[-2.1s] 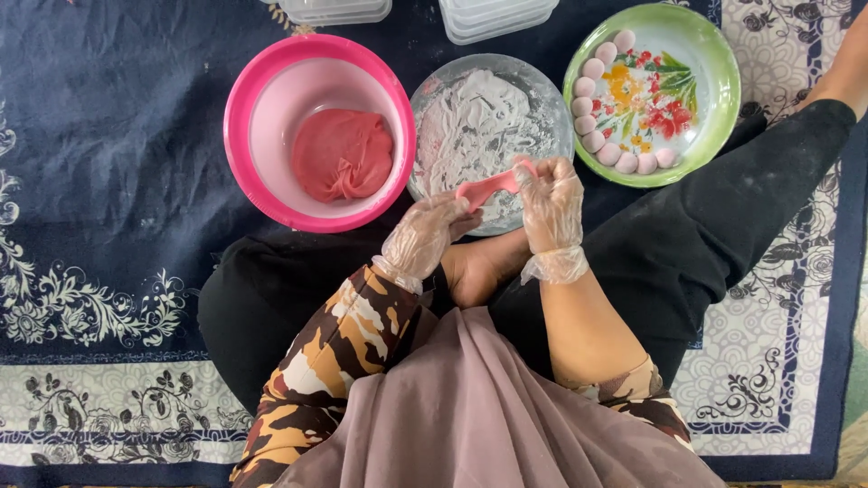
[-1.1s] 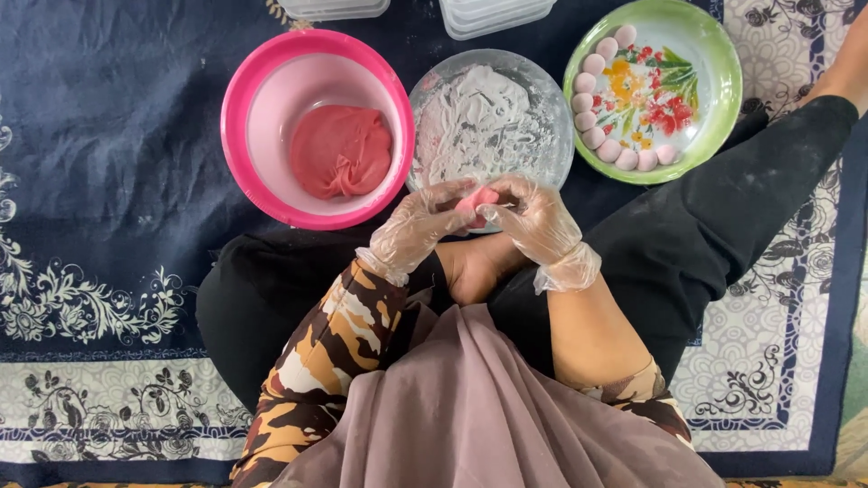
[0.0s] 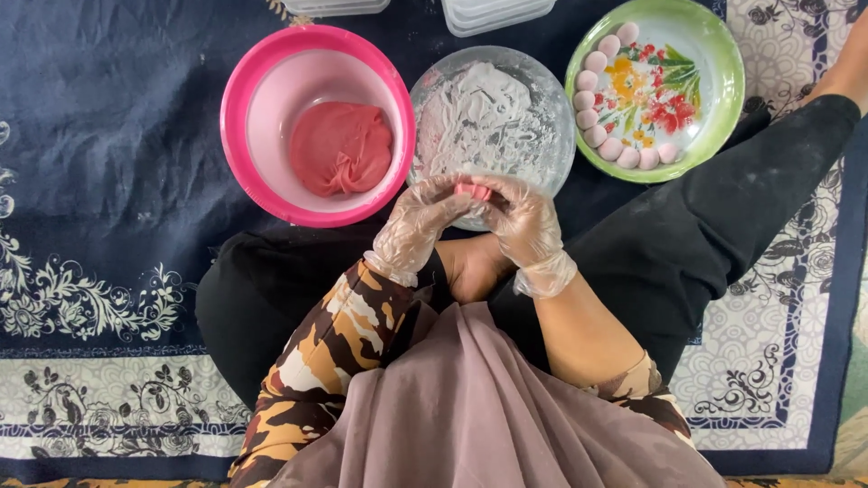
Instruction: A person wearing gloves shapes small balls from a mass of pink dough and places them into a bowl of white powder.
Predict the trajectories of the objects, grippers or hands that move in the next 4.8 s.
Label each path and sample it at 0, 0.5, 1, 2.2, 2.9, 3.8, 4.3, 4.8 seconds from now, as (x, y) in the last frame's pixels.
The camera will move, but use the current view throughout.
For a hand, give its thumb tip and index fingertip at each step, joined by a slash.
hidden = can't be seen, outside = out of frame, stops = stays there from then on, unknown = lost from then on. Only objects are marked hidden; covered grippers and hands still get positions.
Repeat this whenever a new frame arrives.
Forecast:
left hand: (487, 200)/(476, 177) (470, 196)/(465, 187) (445, 180)/(443, 177) (448, 173)/(460, 179) (470, 192)/(459, 186) (471, 191)/(470, 162) (463, 183)/(458, 171) (484, 205)/(467, 176)
right hand: (467, 204)/(468, 177) (467, 210)/(471, 188) (515, 176)/(518, 162) (486, 186)/(491, 179) (476, 191)/(484, 182) (503, 176)/(505, 148) (514, 192)/(513, 148) (485, 197)/(498, 180)

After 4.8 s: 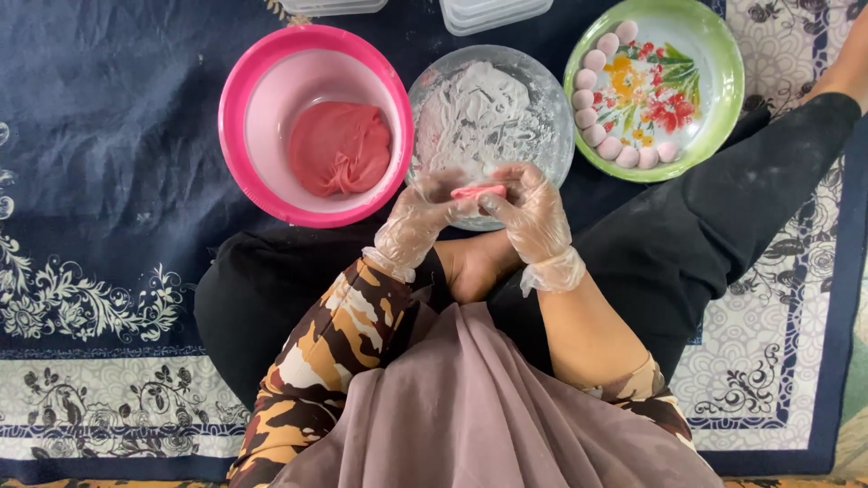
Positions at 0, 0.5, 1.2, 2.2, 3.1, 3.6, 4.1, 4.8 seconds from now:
small piece of pink dough: (477, 191) (475, 187) (453, 182) (466, 199) (479, 183) (463, 186) (470, 183) (477, 192)
left hand: (480, 203)/(464, 174) (471, 202)/(461, 189) (467, 191)/(459, 177) (476, 201)/(467, 195) (430, 172)/(437, 184) (477, 201)/(468, 192) (478, 190)/(468, 171) (452, 186)/(451, 187)
right hand: (482, 195)/(495, 178) (486, 190)/(505, 180) (474, 197)/(470, 185) (463, 206)/(467, 194) (518, 171)/(523, 165) (461, 211)/(466, 191) (475, 195)/(477, 178) (507, 171)/(506, 169)

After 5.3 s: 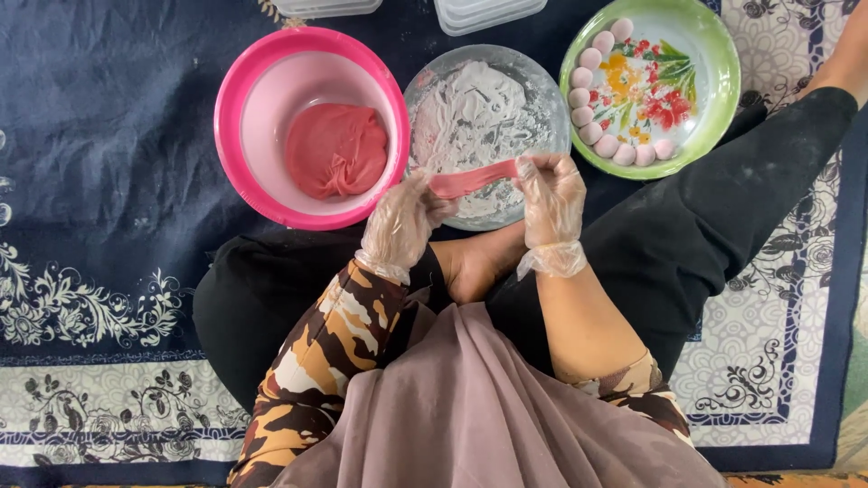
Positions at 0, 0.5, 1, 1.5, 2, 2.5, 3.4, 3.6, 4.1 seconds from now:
small piece of pink dough: (475, 178) (457, 179) (472, 194) (464, 200) (475, 176) (467, 185) (470, 186) (472, 184) (474, 194)
left hand: (434, 190)/(444, 176) (461, 193)/(452, 181) (473, 196)/(463, 164) (465, 196)/(461, 190) (435, 175)/(433, 178) (476, 194)/(465, 180) (458, 186)/(451, 186) (446, 182)/(442, 188) (468, 196)/(468, 190)
right hand: (518, 159)/(528, 161) (491, 175)/(486, 162) (477, 196)/(479, 178) (472, 196)/(478, 186) (517, 165)/(520, 158) (460, 196)/(470, 189) (492, 178)/(499, 170) (506, 169)/(512, 161) (483, 176)/(502, 180)

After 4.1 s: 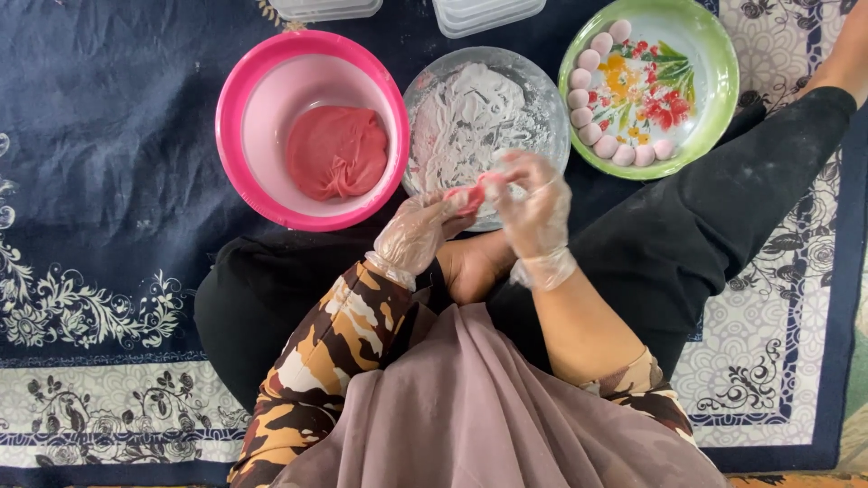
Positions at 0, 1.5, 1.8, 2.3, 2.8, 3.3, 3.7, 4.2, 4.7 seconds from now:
small piece of pink dough: (473, 194) (458, 189) (460, 192) (469, 182) (481, 173) (453, 177) (471, 175) (460, 195) (461, 194)
left hand: (467, 196)/(467, 191) (460, 191)/(451, 176) (466, 189)/(459, 178) (439, 179)/(439, 186) (442, 178)/(451, 178) (453, 188)/(450, 179) (436, 180)/(445, 182) (457, 186)/(455, 178) (465, 201)/(458, 186)
right hand: (482, 177)/(501, 180) (463, 198)/(466, 172) (461, 206)/(467, 184) (500, 173)/(500, 176) (509, 158)/(525, 153) (483, 178)/(474, 170) (466, 185)/(469, 168) (456, 204)/(466, 187) (461, 209)/(470, 189)

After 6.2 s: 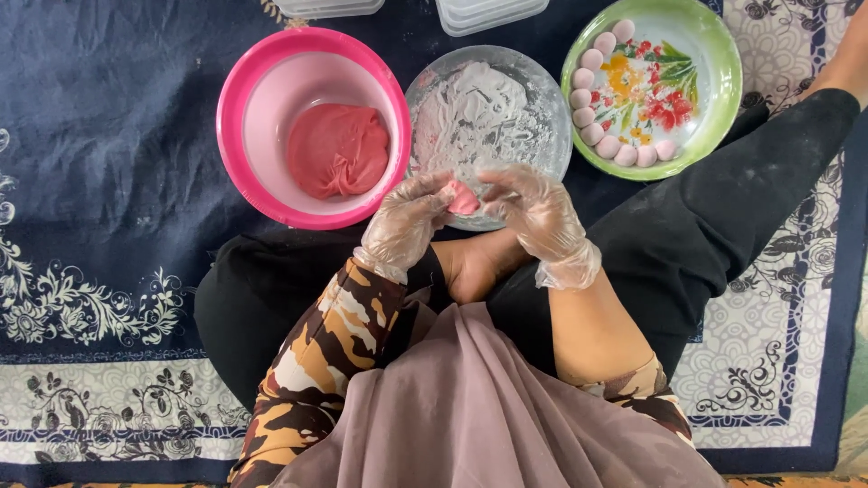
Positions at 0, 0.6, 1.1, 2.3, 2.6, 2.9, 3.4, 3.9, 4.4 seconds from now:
small piece of pink dough: (461, 199) (479, 208) (479, 207) (476, 205) (473, 209) (485, 206) (473, 200) (466, 209) (472, 212)
left hand: (458, 193)/(455, 177) (471, 209)/(466, 198) (471, 207)/(463, 202) (472, 203)/(466, 195) (474, 203)/(464, 190) (472, 203)/(461, 197) (467, 197)/(463, 193) (459, 203)/(451, 191) (470, 206)/(466, 196)
right hand: (482, 208)/(481, 177) (467, 225)/(467, 196) (465, 227)/(463, 194) (470, 222)/(473, 187) (462, 227)/(468, 191) (466, 207)/(470, 196) (459, 220)/(468, 175) (455, 222)/(454, 184) (453, 229)/(455, 187)

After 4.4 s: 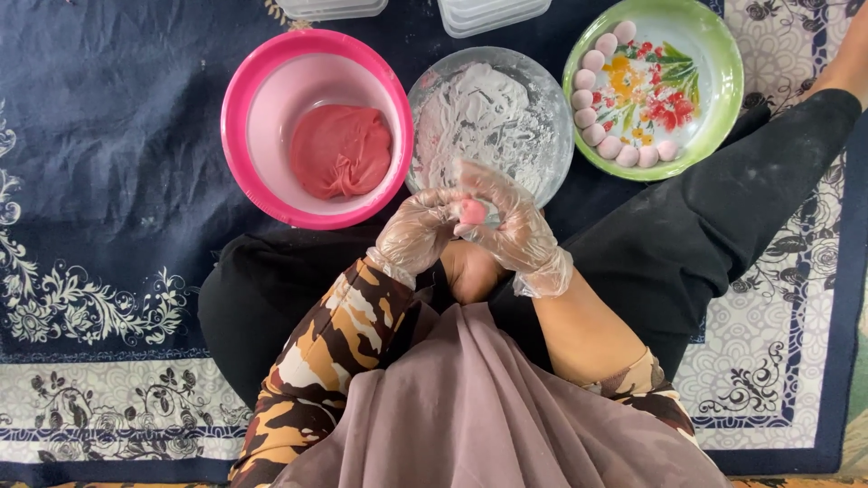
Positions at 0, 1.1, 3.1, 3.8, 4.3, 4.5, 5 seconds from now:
small piece of pink dough: (472, 211) (497, 196) hidden hidden (438, 209) (415, 212) hidden
left hand: (470, 206)/(466, 196) (449, 184)/(450, 178) (421, 244)/(415, 185) (375, 167)/(439, 140) (380, 174)/(464, 160) (369, 163)/(420, 133) (399, 235)/(408, 178)
right hand: (453, 228)/(455, 186) (482, 195)/(479, 182) unknown

